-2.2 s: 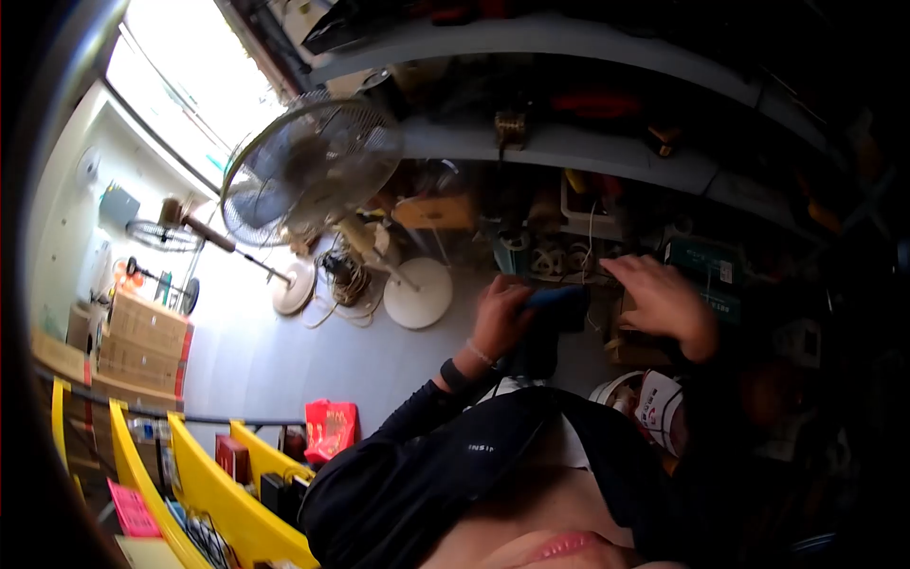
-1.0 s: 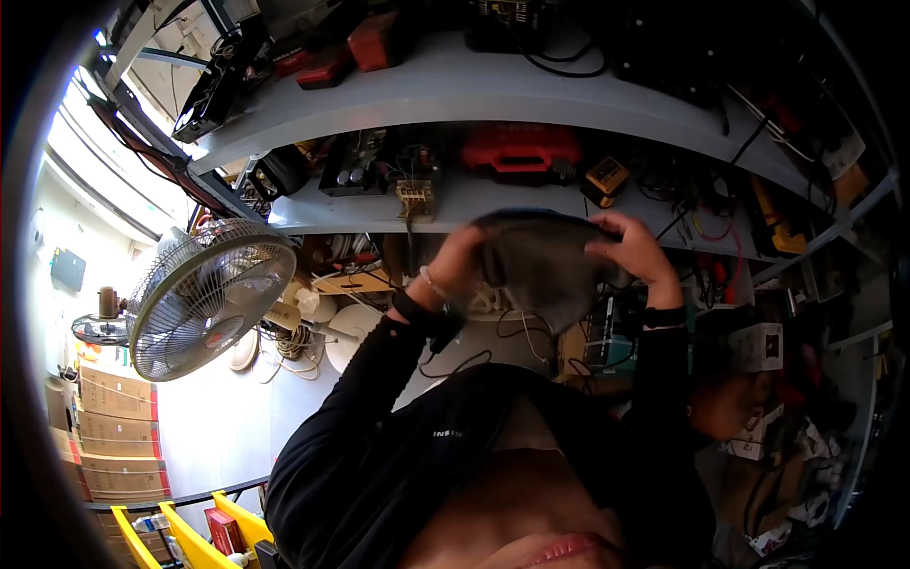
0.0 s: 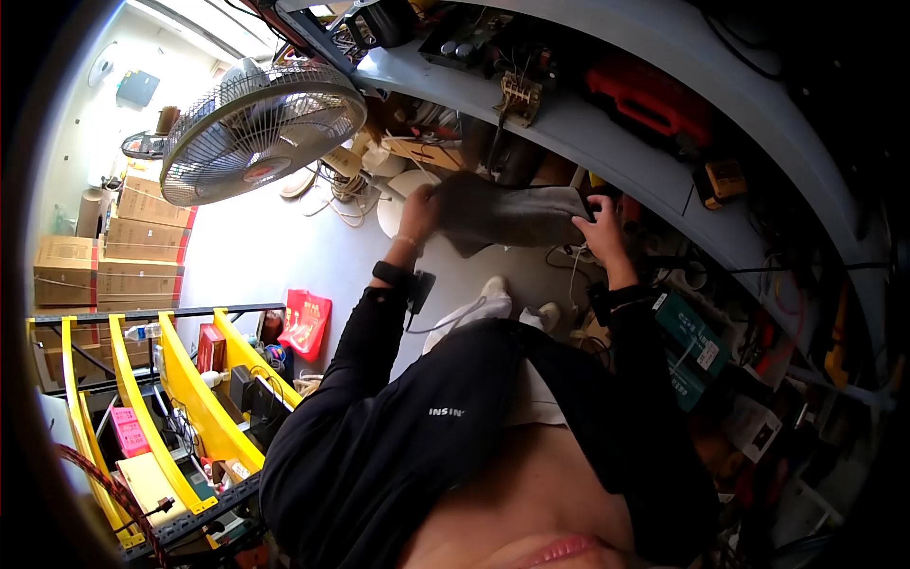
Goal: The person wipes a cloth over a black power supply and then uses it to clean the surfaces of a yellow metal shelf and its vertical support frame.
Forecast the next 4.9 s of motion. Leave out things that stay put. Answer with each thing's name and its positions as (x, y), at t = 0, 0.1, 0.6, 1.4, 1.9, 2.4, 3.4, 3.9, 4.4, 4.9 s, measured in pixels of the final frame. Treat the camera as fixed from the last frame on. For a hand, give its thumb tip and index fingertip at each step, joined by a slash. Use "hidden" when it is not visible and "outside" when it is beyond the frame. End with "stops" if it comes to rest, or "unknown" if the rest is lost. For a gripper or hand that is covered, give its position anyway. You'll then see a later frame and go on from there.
blue and gray cleaning cloth: (509, 215) (515, 225) (565, 240) (274, 319) (214, 292) (187, 271) (149, 296) (148, 302) (151, 324) (149, 338)
left hand: (447, 191)/(438, 181) (458, 209)/(445, 193) (511, 222)/(510, 218) (265, 353)/(257, 344) (226, 322)/(222, 321) (174, 292)/(173, 294) (145, 290)/(146, 296) (142, 303)/(145, 306) (140, 326)/(143, 335) (151, 346)/(151, 344)
right hand: (578, 214)/(590, 195) (588, 216)/(596, 199) (606, 248)/(611, 240) (263, 279)/(258, 279) (190, 270)/(184, 271) (188, 242)/(184, 236) (147, 289)/(142, 292) (147, 301)/(147, 307) (142, 325)/(146, 329) (141, 335)/(143, 337)

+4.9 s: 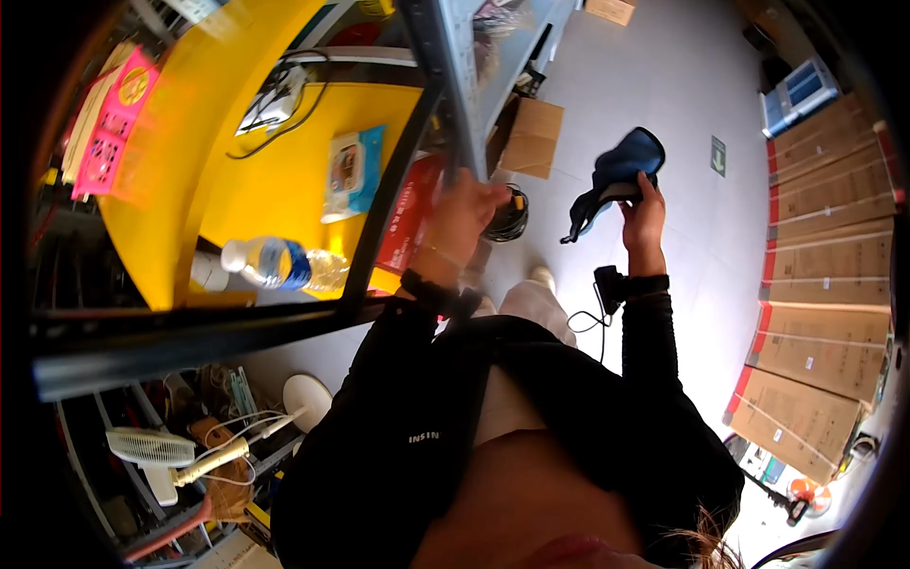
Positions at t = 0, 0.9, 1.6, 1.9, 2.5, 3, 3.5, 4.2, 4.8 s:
blue and gray cleaning cloth: (617, 174) (659, 131) (600, 152) (596, 132) (521, 110) (508, 102) stops
left hand: (463, 175)/(488, 177) (617, 119)/(612, 106) (515, 152)/(518, 149) (465, 187)/(466, 178) (413, 228)/(411, 222) (361, 171)/(313, 159) (358, 175)/(343, 175) (322, 191)/(312, 186) (323, 190)/(310, 184)
right hand: (641, 172)/(635, 170) (663, 134)/(655, 132) (617, 137)/(617, 145) (599, 123)/(603, 128) (518, 103)/(519, 95) (387, 118)/(377, 121) (370, 138)/(353, 148) (351, 162)/(347, 158) (346, 136)/(345, 133)

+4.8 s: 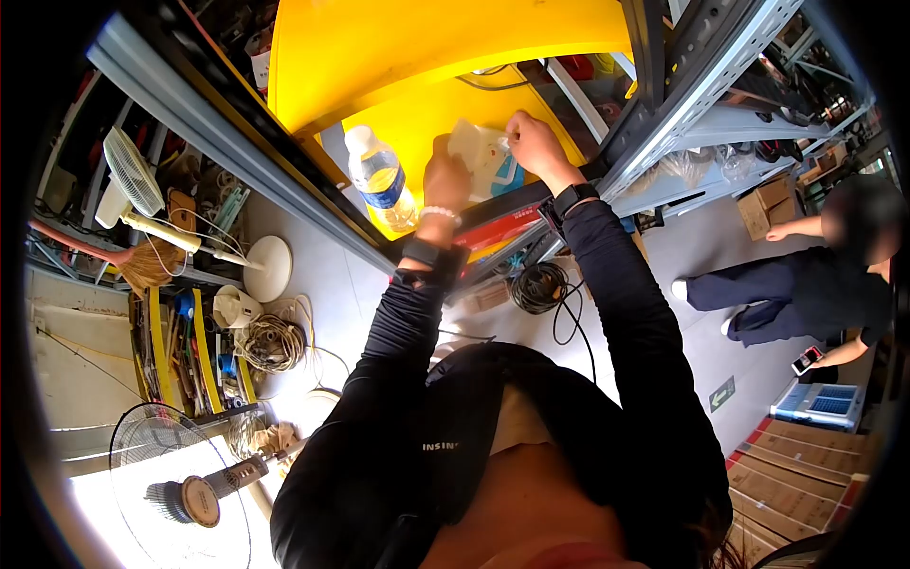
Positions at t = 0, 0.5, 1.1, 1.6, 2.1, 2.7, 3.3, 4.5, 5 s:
white wet wipe: hidden hidden (497, 149) (522, 123) (553, 146) (546, 228) (387, 315) (261, 205) (283, 164)
left hand: (457, 155)/(451, 140) (459, 154)/(453, 137) (463, 155)/(457, 138) (464, 156)/(461, 134) (548, 165)/(518, 137) (529, 225)/(515, 218) (324, 332)/(320, 314) (240, 197)/(257, 198) (267, 140)/(288, 144)
right hand: (509, 138)/(509, 134) (504, 154)/(503, 151) (501, 157)/(503, 149) (543, 101)/(525, 103) (573, 118)/(552, 113) (562, 210)/(545, 202) (407, 298)/(402, 284) (277, 174)/(276, 181) (303, 174)/(318, 161)

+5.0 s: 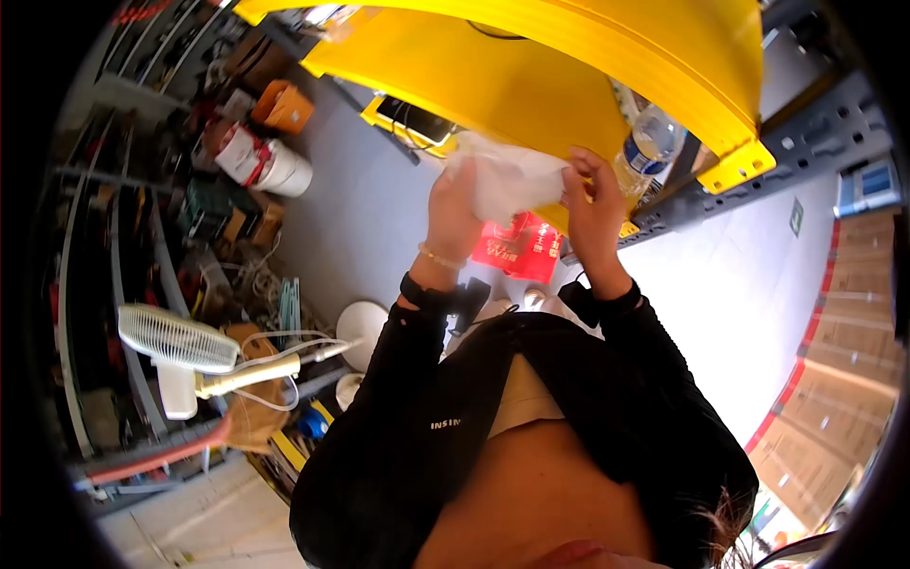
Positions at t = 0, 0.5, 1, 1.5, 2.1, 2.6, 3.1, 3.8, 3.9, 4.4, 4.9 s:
white wet wipe: (510, 178) (553, 185) (630, 278) (641, 258) (522, 181) (498, 128) (555, 91) (558, 81) (580, 99) (468, 61) (505, 126)
left hand: (465, 158)/(492, 153) (541, 182)/(560, 150) (612, 298)/(644, 277) (621, 247)/(634, 230) (496, 144)/(501, 157) (475, 83)/(470, 91) (533, 126)/(548, 101) (534, 119)/(548, 98) (554, 130)/(569, 111) (449, 83)/(459, 67) (469, 148)/(482, 125)
right hand: (557, 176)/(565, 155) (554, 211)/(535, 174) (678, 241)/(626, 197) (621, 248)/(615, 242) (555, 170)/(546, 163) (545, 138)/(541, 135) (536, 123)/(551, 100) (545, 114)/(556, 96) (562, 134)/(572, 114) (449, 92)/(466, 68) (501, 163)/(497, 136)

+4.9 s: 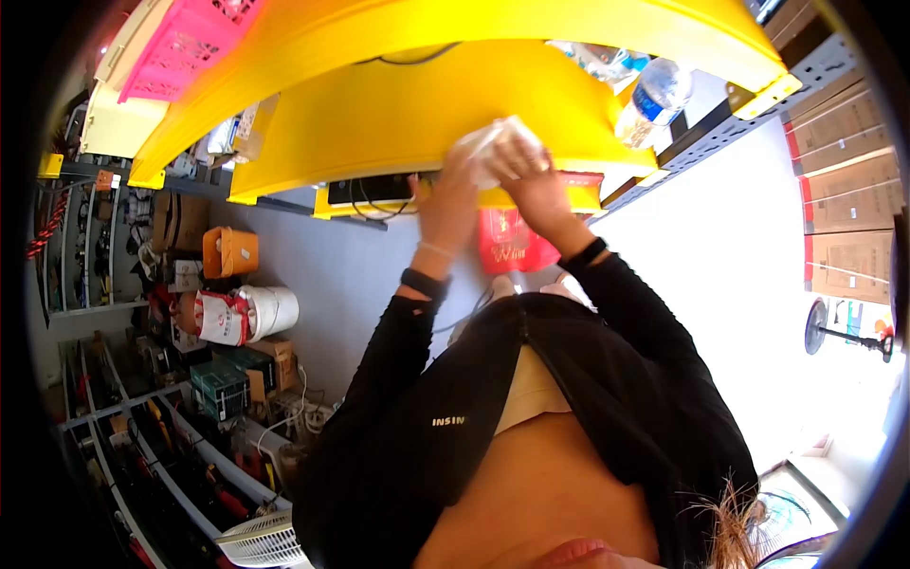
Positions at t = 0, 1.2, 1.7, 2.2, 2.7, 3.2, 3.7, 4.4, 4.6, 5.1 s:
white wet wipe: (496, 145) outside outside (233, 69) (272, 32) (173, 135) (138, 168) (152, 172) (131, 171) (76, 174)
left hand: (474, 186)/(474, 157) outside outside (222, 99)/(214, 79) (291, 66)/(265, 35) (186, 144)/(162, 130) (149, 173)/(133, 164) (156, 192)/(154, 179) (146, 189)/(133, 176) (101, 186)/(84, 177)
right hand: (513, 183)/(494, 158) outside (480, 1)/outside (262, 90)/(245, 44) (303, 46)/(292, 10) (195, 135)/(166, 125) (147, 173)/(133, 165) (164, 180)/(150, 179) (144, 187)/(126, 180) (93, 189)/(76, 184)

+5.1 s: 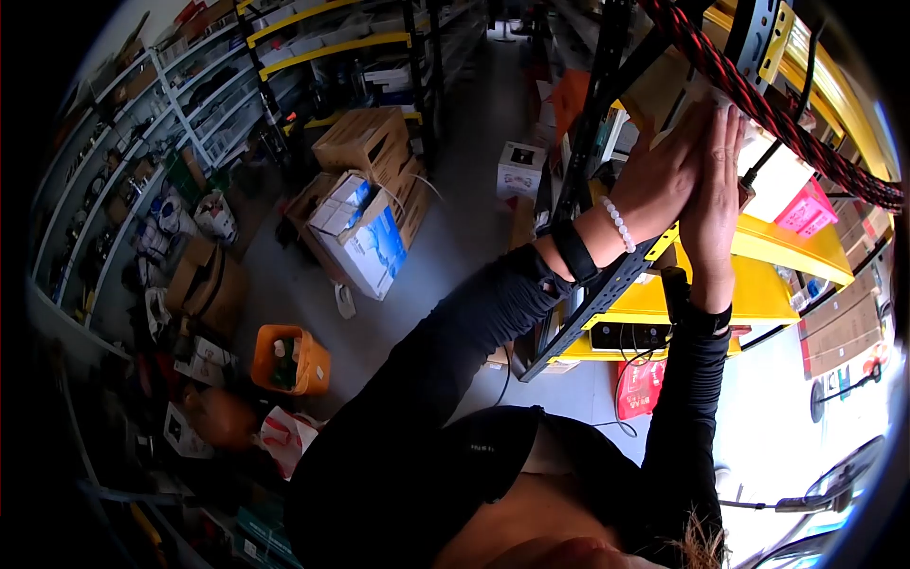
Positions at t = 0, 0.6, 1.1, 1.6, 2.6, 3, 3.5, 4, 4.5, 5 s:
white wet wipe: (718, 100) (716, 96) (702, 91) (698, 138) (622, 270) (645, 225) (621, 265) (588, 313) (616, 311) (660, 315)
left hand: (698, 175)/(712, 125) (700, 178)/(715, 124) (700, 172)/(718, 118) (679, 215)/(692, 163) (604, 317)/(610, 283) (624, 276)/(631, 242) (603, 305)/(600, 268) (581, 318)/(580, 305) (605, 338)/(621, 326) (641, 330)/(648, 321)
right hand: (707, 164)/(720, 110) (709, 160)/(725, 104) (714, 151)/(731, 99) (686, 198)/(709, 152) (599, 309)/(609, 275) (628, 277)/(640, 240) (606, 306)/(624, 275) (596, 315)/(597, 314) (614, 316)/(615, 297) (666, 323)/(667, 308)

